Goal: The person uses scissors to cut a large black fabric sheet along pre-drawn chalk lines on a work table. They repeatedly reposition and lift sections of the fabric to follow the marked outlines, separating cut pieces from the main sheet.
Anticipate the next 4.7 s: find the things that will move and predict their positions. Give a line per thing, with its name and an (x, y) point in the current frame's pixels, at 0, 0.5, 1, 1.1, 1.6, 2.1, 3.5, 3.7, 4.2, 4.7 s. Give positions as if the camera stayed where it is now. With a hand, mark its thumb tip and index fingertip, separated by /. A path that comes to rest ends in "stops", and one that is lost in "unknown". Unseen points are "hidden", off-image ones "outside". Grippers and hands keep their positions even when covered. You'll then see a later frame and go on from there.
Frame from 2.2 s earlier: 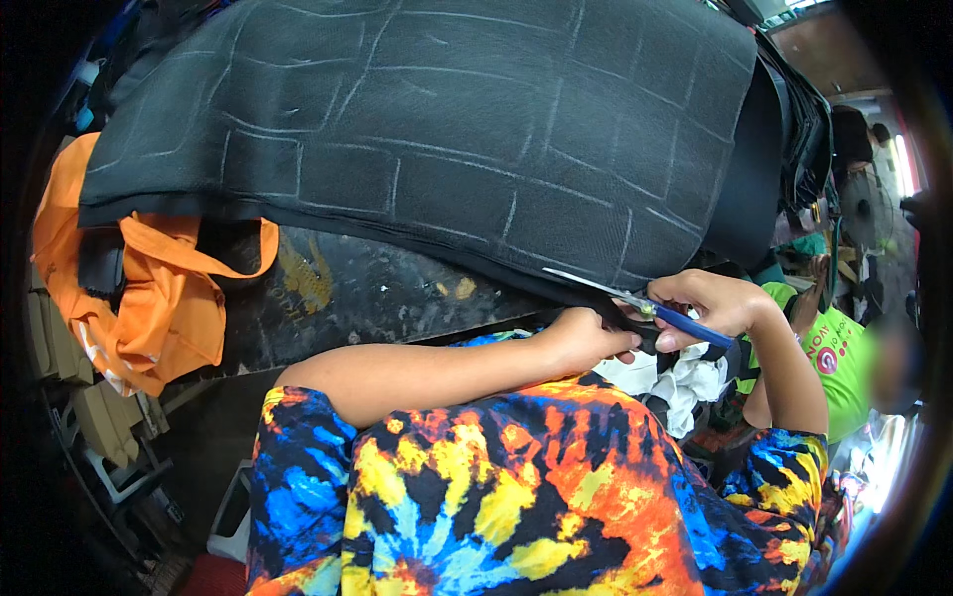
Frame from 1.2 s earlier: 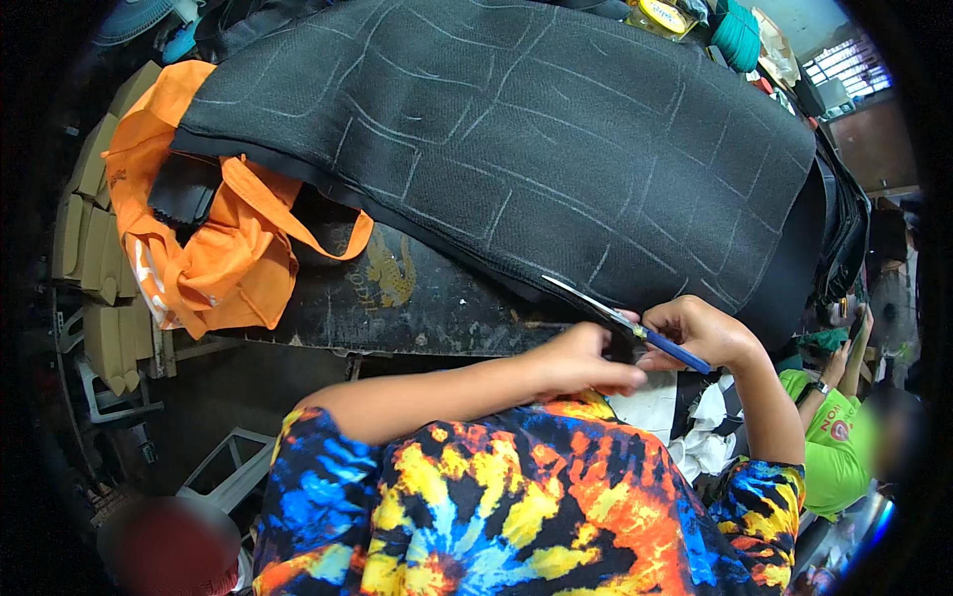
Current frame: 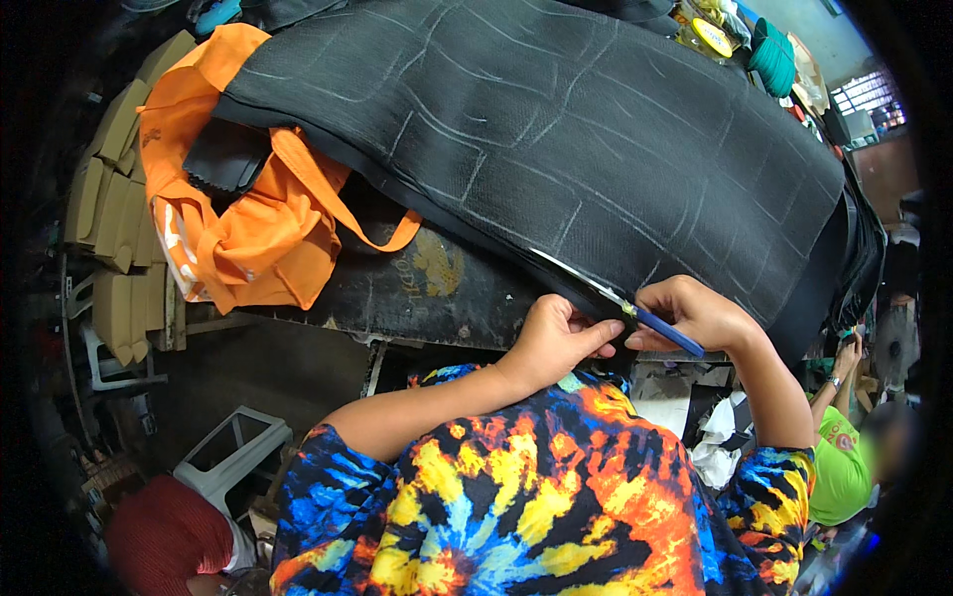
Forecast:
blue-handled scissors: (625, 307) (616, 293) (611, 310) (600, 299) (595, 290) (610, 322) (528, 289) (509, 273) (473, 225) (414, 201)
large chalk-marked black fabric sheet: (543, 149) (554, 150) (549, 158) (545, 159) (537, 161) (538, 156) (525, 166) (527, 166) (544, 155) (553, 144)
narrow black fabric strip: (584, 305) (569, 310) (539, 307) (545, 311) (550, 312) (472, 307) (454, 282) (476, 291) (485, 285) (500, 306)
left hand: (615, 326)/(622, 317) (614, 348)/(612, 301) (565, 334)/(576, 342) (573, 352)/(582, 355) (593, 369)/(594, 353) (407, 235)/(408, 236) (491, 302)/(487, 302) (508, 320)/(505, 306) (525, 333)/(500, 335) (536, 353)/(525, 347)
right hand: (628, 347)/(652, 335) (625, 335)/(655, 322) (628, 348)/(636, 339) (613, 333)/(619, 333) (599, 339)/(626, 327) (625, 366)/(646, 339) (533, 340)/(559, 329) (522, 331)/(532, 313) (482, 282)/(498, 274) (421, 258)/(456, 256)

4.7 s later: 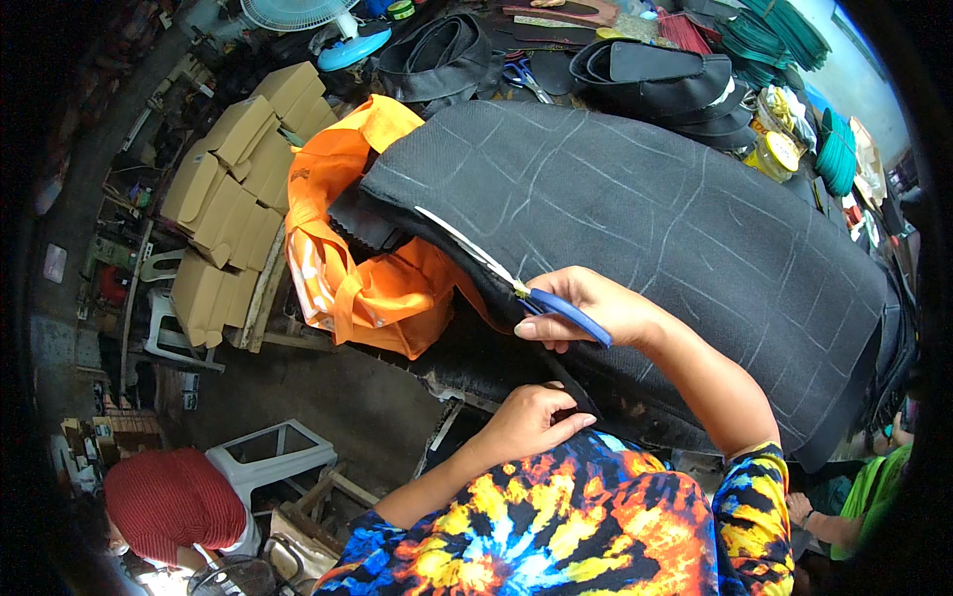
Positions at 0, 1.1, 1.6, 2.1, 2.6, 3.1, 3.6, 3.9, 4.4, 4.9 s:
blue-handled scissors: (518, 289) (637, 242) (779, 381) (807, 414) (810, 438) (787, 429) (797, 434) (815, 498) (801, 486) (794, 484)
large chalk-marked black fabric sheet: (633, 238) (629, 253) (629, 253) (629, 253) (629, 253) (629, 253) (632, 241) (630, 254) (626, 264) (628, 268)
narrow black fabric strip: (566, 380) (325, 278) (326, 215) (344, 239) stops
left hand: (588, 422)/(580, 416) (231, 231)/(230, 216) (337, 92)/(347, 58) (399, 250)/(408, 231) (533, 311)/(542, 318) (663, 461)/(678, 444) (735, 451)/(748, 445) (728, 459)/(734, 455) (719, 464)/(739, 462) (720, 472)/(736, 470)
right hand: (518, 333)/(541, 335) (632, 287)/(634, 304) (763, 413)/(753, 407) (784, 416)/(785, 425) (793, 441)/(802, 454) (765, 440)/(775, 451) (775, 466)/(779, 467) (801, 523)/(810, 528) (793, 507)/(806, 518) (782, 509)/(804, 517)

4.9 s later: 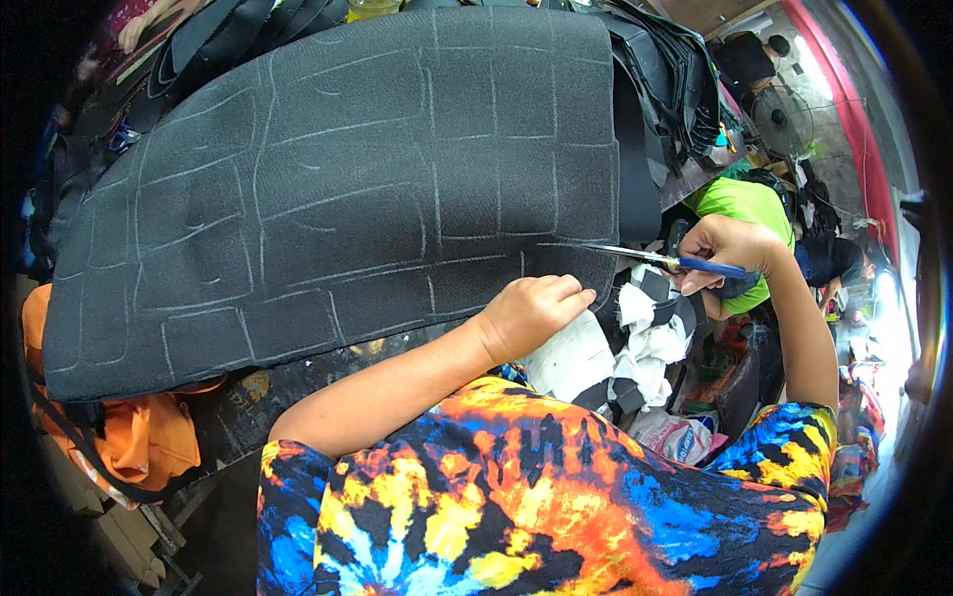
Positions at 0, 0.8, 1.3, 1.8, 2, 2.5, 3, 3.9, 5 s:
blue-handled scissors: (670, 261) (623, 261) (593, 267) (553, 274) (547, 277) (526, 276) (494, 281) (502, 254) (420, 273)
wide black fabric strip: hidden (584, 279) (579, 290) (529, 297) (522, 297) (524, 293) (518, 293) (493, 293) (426, 306)
left hand: (574, 311)/(589, 296) (591, 334)/(610, 318) (600, 342)/(611, 329) (600, 346)/(617, 333) (602, 348)/(618, 334) (606, 346)/(607, 341) (612, 355)/(606, 350) (355, 382)/(362, 354) (372, 345)/(370, 335)
right hand: (679, 294)/(711, 280) (642, 297)/(664, 279) (613, 307)/(637, 282) (576, 312)/(602, 279) (569, 317)/(596, 283) (547, 322)/(570, 283) (516, 324)/(546, 290) (530, 296)/(541, 274) (449, 312)/(483, 274)

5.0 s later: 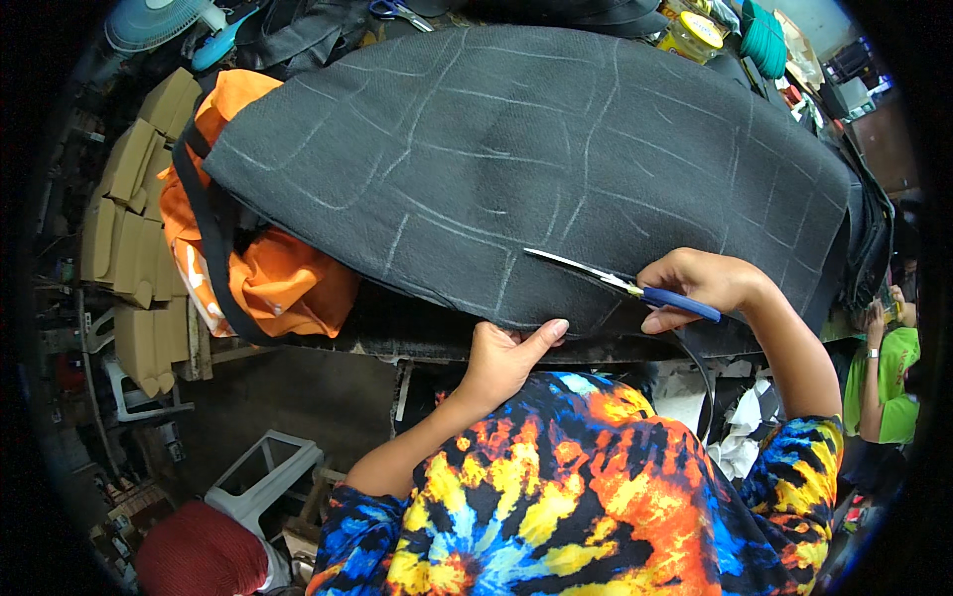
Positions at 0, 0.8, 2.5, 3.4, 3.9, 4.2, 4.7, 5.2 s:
blue-handled scissors: (631, 289) (584, 285) (522, 268) (565, 261) (563, 276) (563, 270) (677, 251) (678, 350)
large chalk-marked black fabric sheet: (543, 179) (542, 180) (534, 172) (588, 170) (606, 164) (610, 170) (629, 186) (629, 186)
wide black fabric strip: (610, 316) (610, 330) (550, 346) (534, 381) (547, 386) (537, 358) (266, 316) (212, 215)
left hand: (559, 322)/(558, 314) (459, 287)/(433, 258) (415, 298)/(313, 270) (426, 319)/(391, 177) (463, 324)/(442, 176) (479, 309)/(397, 201) unknown
right hand: (640, 331)/(673, 316) (596, 327)/(624, 310) (536, 317)/(569, 294) (600, 321)/(599, 283) (586, 338)/(601, 296) (570, 324)/(594, 301) (669, 306)/(670, 295) (663, 388)/(667, 383)

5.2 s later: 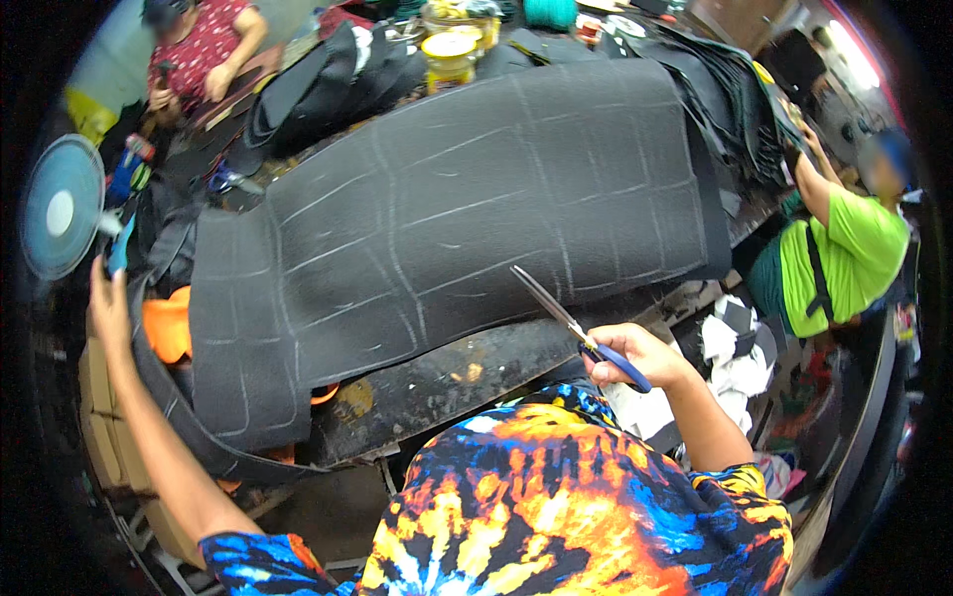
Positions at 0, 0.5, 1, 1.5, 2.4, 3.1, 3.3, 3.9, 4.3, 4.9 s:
blue-handled scissors: (585, 340) (615, 374) (606, 372) (596, 358) (598, 351) (595, 295) (598, 296) (595, 228) (582, 187) (639, 9)
large chalk-marked black fabric sheet: (462, 223) (462, 223) (471, 226) (471, 234) (481, 244) (474, 247) (474, 254) (470, 264) (464, 271) (469, 166)
left hand: (115, 270)/(100, 253) (443, 379)/(443, 347) (532, 313)/(546, 307) (544, 326)/(554, 317) (542, 351)/(558, 337) (558, 384)/(567, 373) (562, 389)/(572, 378) (567, 404)/(576, 394) (568, 404)/(579, 392) (312, 321)/(237, 305)
right hand: (587, 381)/(594, 373) (608, 403)/(613, 399) (594, 401)/(596, 395) (576, 389)/(584, 384) (579, 379)/(588, 381) (574, 325)/(582, 328) (576, 322)/(588, 331) (573, 256)/(579, 270) (562, 219)/(556, 222) (617, 36)/(624, 43)

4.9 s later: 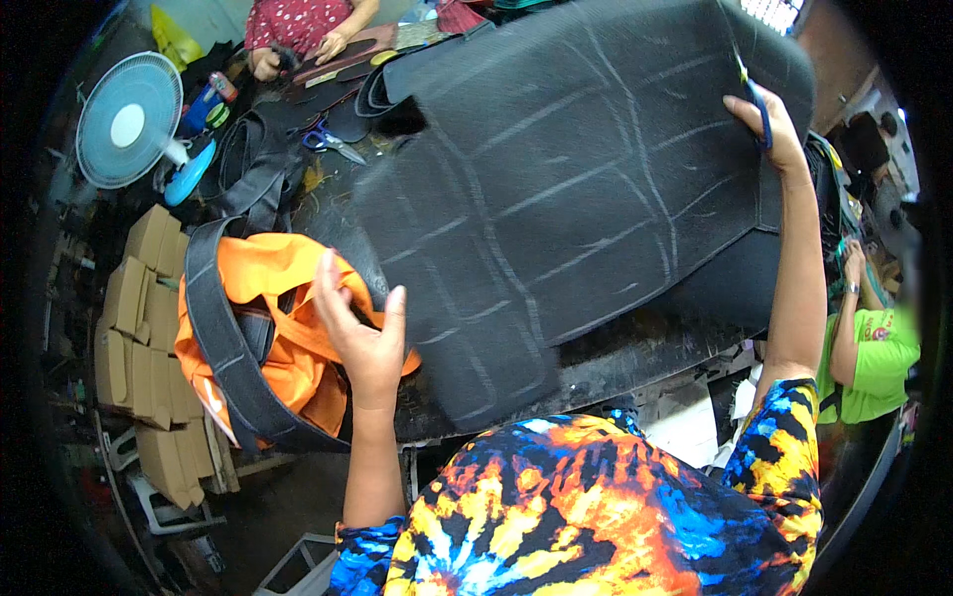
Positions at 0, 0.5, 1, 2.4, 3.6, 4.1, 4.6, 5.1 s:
blue-handled scissors: (744, 77) (768, 233) (632, 391) (627, 406) (613, 383) (612, 384) (577, 359) (553, 328)
large chalk-marked black fabric sheet: (573, 186) (570, 203) (555, 229) (559, 235) (564, 230) (561, 225) (562, 224) (570, 208)
left hand: (400, 291)/(331, 257) (448, 328)/(418, 294) (469, 354)/(448, 302) (516, 386)/(503, 346) (510, 382)/(492, 340) (491, 385)/(471, 336) (494, 398)/(474, 346) (487, 405)/(468, 352)
right hand: (723, 98)/(726, 106) (751, 249)/(759, 264) (635, 423)/(640, 415) (621, 433)/(626, 436) (598, 412)/(599, 413) (615, 407)/(615, 414) (561, 381)/(567, 398) (533, 355)/(527, 358)

